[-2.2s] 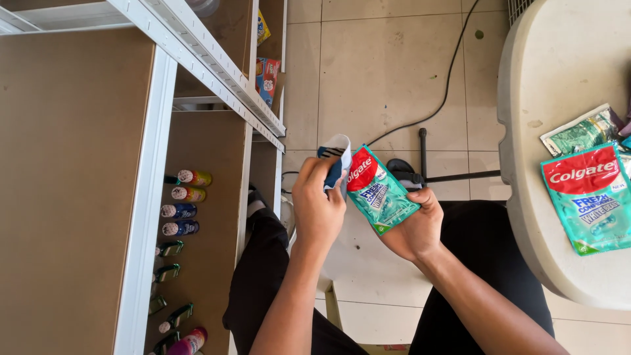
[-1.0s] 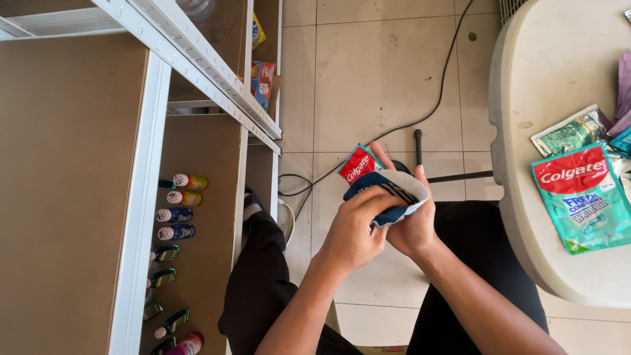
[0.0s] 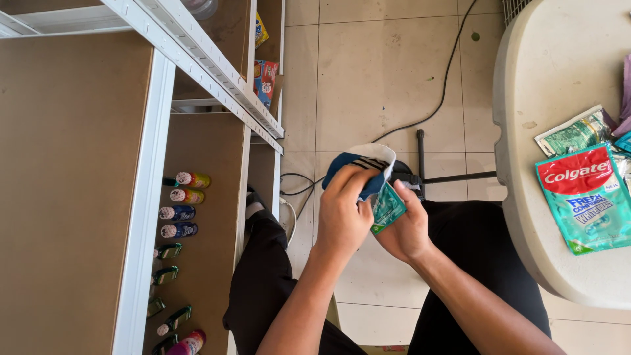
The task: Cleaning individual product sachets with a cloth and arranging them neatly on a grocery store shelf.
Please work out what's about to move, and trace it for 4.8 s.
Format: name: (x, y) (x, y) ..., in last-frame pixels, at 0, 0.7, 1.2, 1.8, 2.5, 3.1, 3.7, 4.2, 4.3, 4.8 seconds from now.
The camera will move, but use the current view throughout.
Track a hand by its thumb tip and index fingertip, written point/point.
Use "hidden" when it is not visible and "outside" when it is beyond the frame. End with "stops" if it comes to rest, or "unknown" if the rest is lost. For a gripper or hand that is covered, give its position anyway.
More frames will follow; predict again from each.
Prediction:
blue and white sock-like cloth: (363, 169) (341, 157) (342, 163) (363, 191) (348, 159) (316, 158) (324, 210) (359, 213) (367, 207) (354, 192)
teal and red Colgate sachet: (385, 204) (372, 202) (378, 192) (389, 189) (380, 199) (377, 187) (349, 185) (368, 194) (380, 190) (381, 199)
left hand: (361, 189)/(380, 174) (341, 172)/(350, 158) (349, 168)/(344, 161) (369, 179)/(360, 173) (344, 176)/(359, 165) (322, 155)/(313, 151) (345, 172)/(335, 177) (363, 178)/(364, 182) (374, 182)/(369, 183) (360, 175)/(356, 173)
right hand: (403, 182)/(369, 177) (389, 207)/(355, 168) (406, 202)/(367, 163) (414, 200)/(376, 161) (410, 202)/(367, 169) (419, 192)/(386, 173) (379, 201)/(376, 149) (370, 195)/(356, 156) (388, 180)/(369, 163) (390, 186)/(367, 190)

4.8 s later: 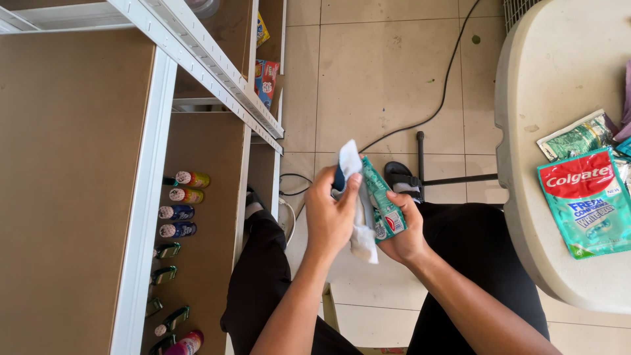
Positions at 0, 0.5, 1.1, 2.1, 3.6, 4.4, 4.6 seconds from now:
blue and white sock-like cloth: (354, 192) (358, 181) (344, 167) (368, 178) (397, 199) (397, 200) (388, 192)
teal and red Colgate sachet: (382, 200) (381, 212) (375, 208) (389, 208) (378, 165) (376, 167) (387, 186)
left hand: (361, 175)/(356, 174) (368, 183)/(365, 174) (350, 174)/(355, 165) (372, 193)/(384, 184) (388, 209)/(413, 217) (395, 206)/(420, 214) (383, 200)/(410, 203)
right hand: (391, 187)/(367, 191) (389, 197)/(365, 186) (389, 199)/(364, 181) (405, 173)/(370, 147) (419, 169)/(388, 137) (426, 162)/(393, 181) (435, 161)/(385, 159)

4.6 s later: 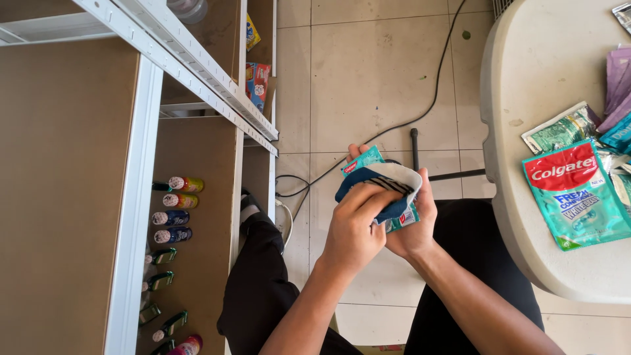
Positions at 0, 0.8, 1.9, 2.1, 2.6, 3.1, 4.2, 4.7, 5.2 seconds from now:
blue and white sock-like cloth: (381, 188) (366, 199) (383, 216) (374, 212) (344, 189) (335, 164) (378, 186) (393, 199) (391, 197)
teal and red Colgate sachet: (380, 182) (389, 191) (385, 169) (386, 175) (376, 195) (368, 202) (389, 210) (375, 165) (373, 164)
left hand: (376, 196)/(403, 198) (375, 185)/(365, 187) (399, 206)/(391, 208) (383, 194)/(377, 191) (348, 173)/(342, 167) (330, 175)/(346, 167) (375, 202)/(400, 199) (385, 205)/(408, 214) (393, 205)/(412, 211)
right hand: (426, 156)/(377, 155) (396, 186)/(368, 151) (419, 172)/(402, 182) (410, 177)/(390, 175) (395, 193)/(363, 171) (390, 193)/(363, 176) (419, 153)/(362, 155) (431, 161)/(379, 141) (429, 161)/(377, 155)

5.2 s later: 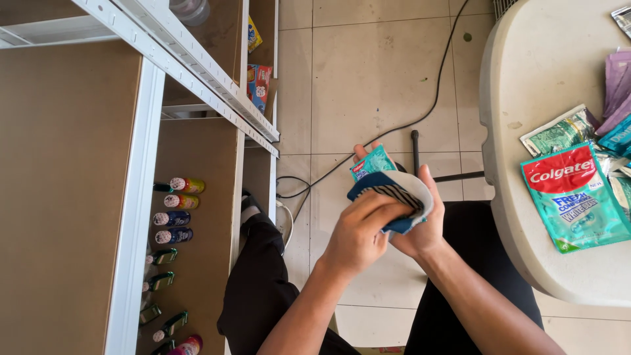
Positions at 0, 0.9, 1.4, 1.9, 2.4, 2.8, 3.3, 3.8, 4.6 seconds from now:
blue and white sock-like cloth: (392, 198) (335, 179) (320, 177) (353, 193) (344, 182) (339, 174) (342, 175) (345, 167) (379, 181)
teal and red Colgate sachet: (374, 165) (392, 190) (347, 188) (374, 191) (370, 197) (367, 200) (370, 198) (371, 202) (374, 165)
left hand: (394, 206)/(413, 211) (337, 165)/(337, 164) (343, 170)/(326, 168) (369, 175)/(359, 179) (352, 168)/(349, 171) (349, 161)/(344, 161) (352, 161)/(347, 159) (359, 164)/(353, 160) (394, 200)/(394, 193)
right hand: (431, 161)/(378, 155) (421, 203)/(380, 141) (379, 190)/(377, 144) (394, 176)/(365, 151) (400, 177)/(358, 150) (395, 181)/(352, 164) (401, 178)/(355, 160) (404, 175)/(359, 155) (422, 153)/(368, 137)

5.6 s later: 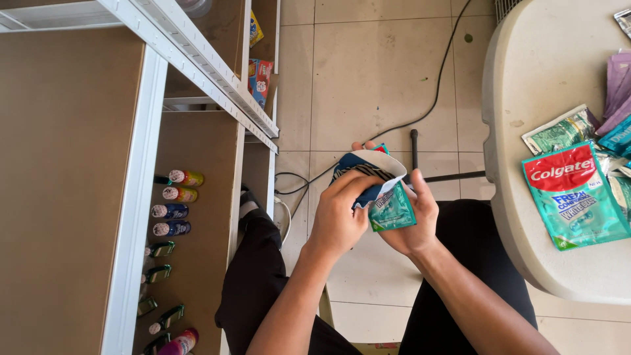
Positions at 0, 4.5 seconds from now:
right hand: (423, 161)/(369, 167) outside

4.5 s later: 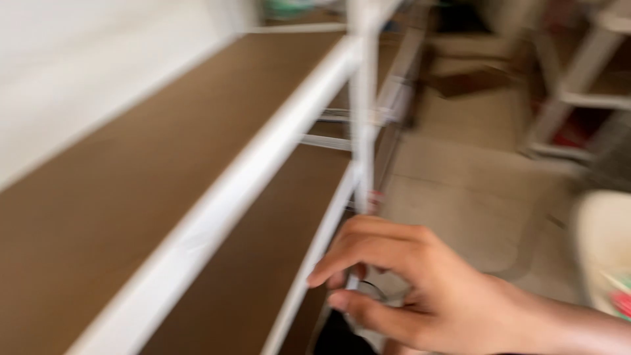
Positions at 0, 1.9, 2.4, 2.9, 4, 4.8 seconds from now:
blue and white sock-like cloth: hidden hidden (349, 240) (366, 249) (377, 252) (373, 255)
teal and red Colgate sachet: hidden (521, 196) (389, 232) (390, 247) (395, 245) (392, 253)
right hand: (344, 303)/(318, 291) (546, 212)/(514, 186) (412, 233)/(380, 234) (403, 248)/(376, 244) (409, 262)/(380, 242) (406, 258)/(379, 252)

